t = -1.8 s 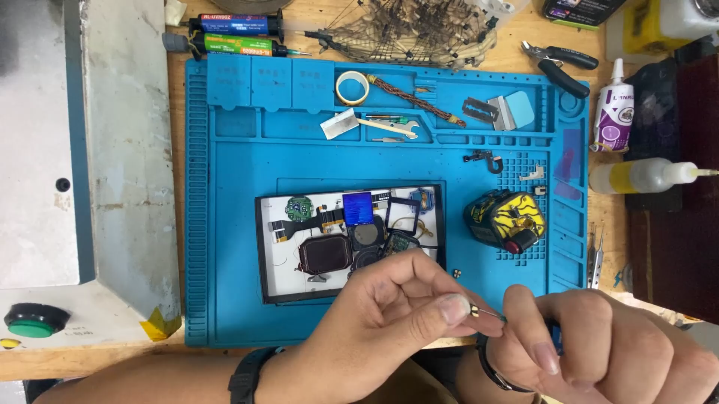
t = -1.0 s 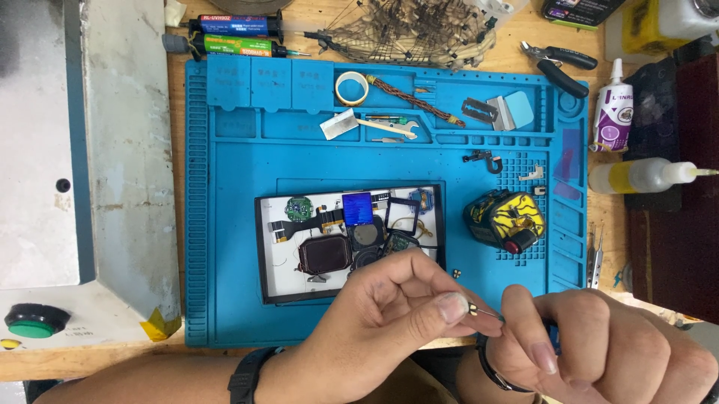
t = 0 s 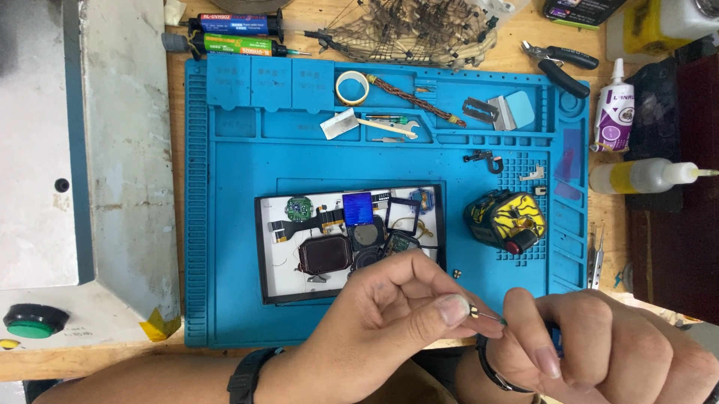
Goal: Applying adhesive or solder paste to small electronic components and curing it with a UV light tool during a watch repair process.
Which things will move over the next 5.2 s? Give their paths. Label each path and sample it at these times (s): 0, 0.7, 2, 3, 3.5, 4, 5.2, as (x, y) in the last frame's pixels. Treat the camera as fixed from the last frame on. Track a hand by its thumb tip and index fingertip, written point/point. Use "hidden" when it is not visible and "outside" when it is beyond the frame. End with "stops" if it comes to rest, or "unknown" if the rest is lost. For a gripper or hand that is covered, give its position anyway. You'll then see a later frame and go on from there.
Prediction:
right hand: (650, 378)/outside (653, 372)/outside (658, 381)/outside (667, 385)/outside (656, 380)/outside (665, 383)/outside (652, 382)/outside

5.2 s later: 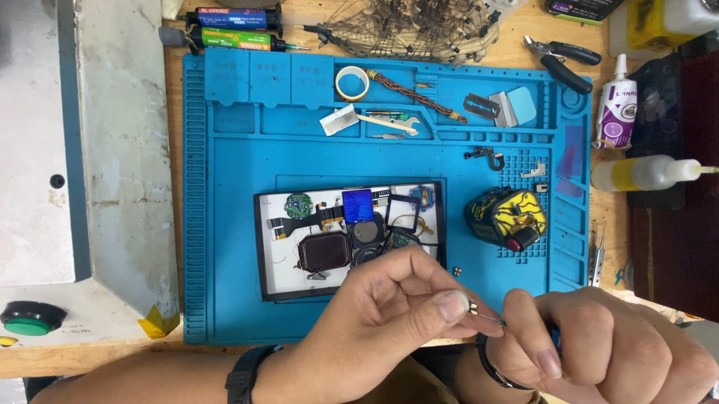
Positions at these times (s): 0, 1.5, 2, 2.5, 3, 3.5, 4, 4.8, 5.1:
small black and gold electronic component: (473, 306) (476, 311) (475, 312) (472, 306) (480, 333) (479, 321) (466, 275) (484, 327) (480, 324)
black UV adhesive syringe with blue label: (555, 338) (557, 336) (557, 336) (607, 315) (661, 337) (644, 340) (657, 300) (625, 319) (615, 331)
left hand: (457, 305)/(462, 305) (460, 305)/(463, 306) (460, 305)/(463, 306) (458, 303)/(458, 302) (470, 336)/(470, 321) (465, 316)/(463, 308) (453, 278)/(450, 270) (474, 330)/(480, 315) (465, 325)/(469, 307)
right hand: (655, 381)/(651, 403) (673, 372)/outside (666, 379)/outside outside (622, 350)/(612, 302) (636, 368)/(593, 306) (646, 308)/(600, 269) (605, 340)/(646, 273) (598, 343)/(628, 311)

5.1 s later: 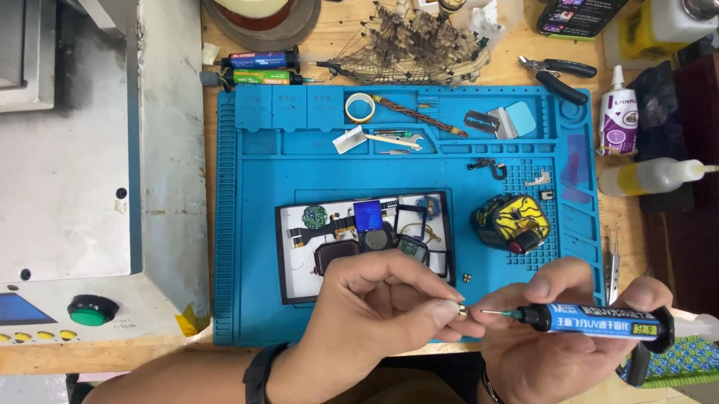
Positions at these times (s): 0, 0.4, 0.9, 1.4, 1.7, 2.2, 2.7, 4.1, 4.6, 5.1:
black UV adhesive syringe with blue label: (602, 323) (585, 320) stops
right hand: (583, 333)/(617, 306) (571, 332)/(600, 304) (565, 336)/(593, 308) (562, 333)/(596, 300) (569, 333)/(596, 303) (558, 329)/(594, 298) (563, 331)/(593, 303) (562, 332)/(594, 305) (569, 330)/(600, 297) (563, 338)/(599, 303)

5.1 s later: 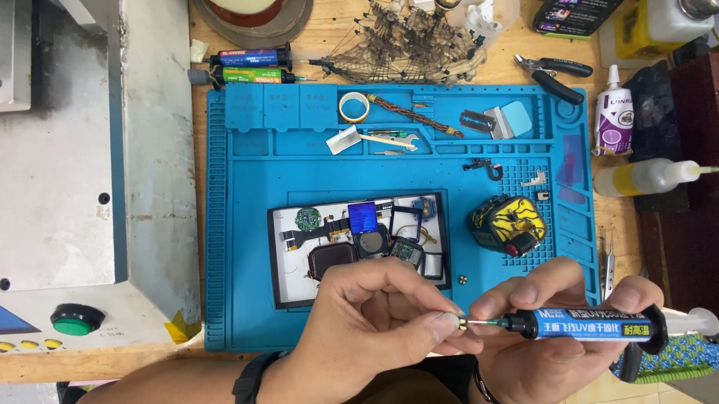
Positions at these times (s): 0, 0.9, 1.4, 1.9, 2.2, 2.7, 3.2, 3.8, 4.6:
small black and gold electronic component: (462, 323) (461, 321) (457, 308) (468, 295) (469, 299) (472, 307) (477, 334) (468, 328) (464, 326)
black UV adhesive syringe with blue label: (592, 325) (592, 327) (611, 314) (634, 306) (623, 304) (628, 322) (620, 345) (604, 338) (601, 332)
left hand: (449, 323)/(449, 311) (444, 323)/(448, 307) (447, 310)/(454, 293) (459, 296)/(459, 289) (464, 308)/(459, 298) (472, 321)/(462, 306) (470, 343)/(464, 326) (459, 335)/(448, 324) (456, 335)/(446, 322)
right hand: (571, 347)/(606, 310) (572, 347)/(607, 302) (604, 326)/(618, 288) (620, 316)/(635, 278) (603, 311)/(627, 280) (603, 332)/(637, 294) (596, 358)/(638, 321) (612, 328)/(620, 312) (583, 344)/(618, 308)

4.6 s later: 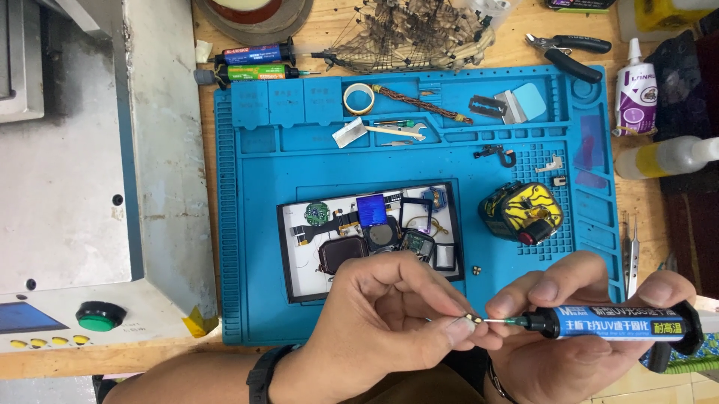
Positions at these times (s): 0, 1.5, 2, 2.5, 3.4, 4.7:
black UV adhesive syringe with blue label: (618, 323) (616, 321) (615, 321) (613, 321) (625, 312) (628, 307)
left hand: (463, 328)/(453, 315) (465, 326)/(454, 315) (465, 326)/(451, 314) (462, 327)/(454, 312) (466, 317)/(459, 304) (468, 317)/(471, 283)
right hand: (598, 336)/(637, 298) (595, 337)/(634, 297) (596, 340)/(633, 300) (590, 340)/(631, 300) (619, 330)/(637, 284) (606, 318)/(642, 274)

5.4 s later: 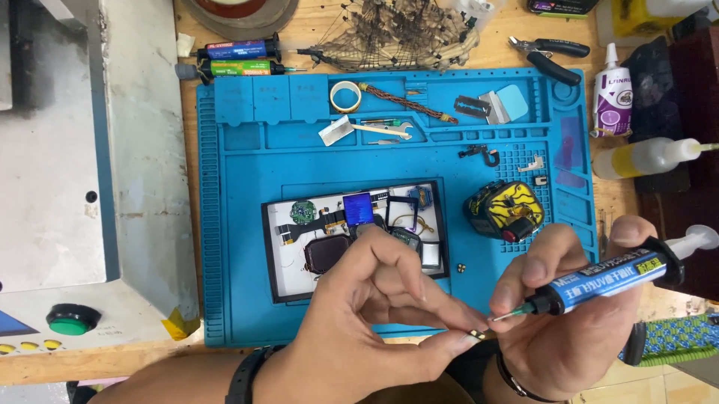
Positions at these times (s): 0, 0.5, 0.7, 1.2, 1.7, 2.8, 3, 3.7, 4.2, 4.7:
small black and gold electronic component: (476, 334) (480, 339) (479, 339) (478, 338) (477, 336) (463, 313) stops
black UV adhesive syringe with blue label: (607, 279) (589, 285) (589, 285) (585, 284) (583, 283) (595, 292) stops
left hand: (465, 345)/(415, 292) (466, 344)/(412, 302) (468, 346)/(412, 306) (466, 346)/(411, 310) (465, 344)/(407, 309) (447, 324)/(391, 294) stops
right hand: (609, 291)/(613, 238) (594, 306)/(595, 251) (593, 306)/(593, 251) (588, 309)/(590, 255) (577, 311)/(590, 250) (592, 308)/(613, 258) (589, 312)/(611, 262) (594, 313)/(607, 265) (587, 315)/(607, 267) (587, 311)/(607, 263)

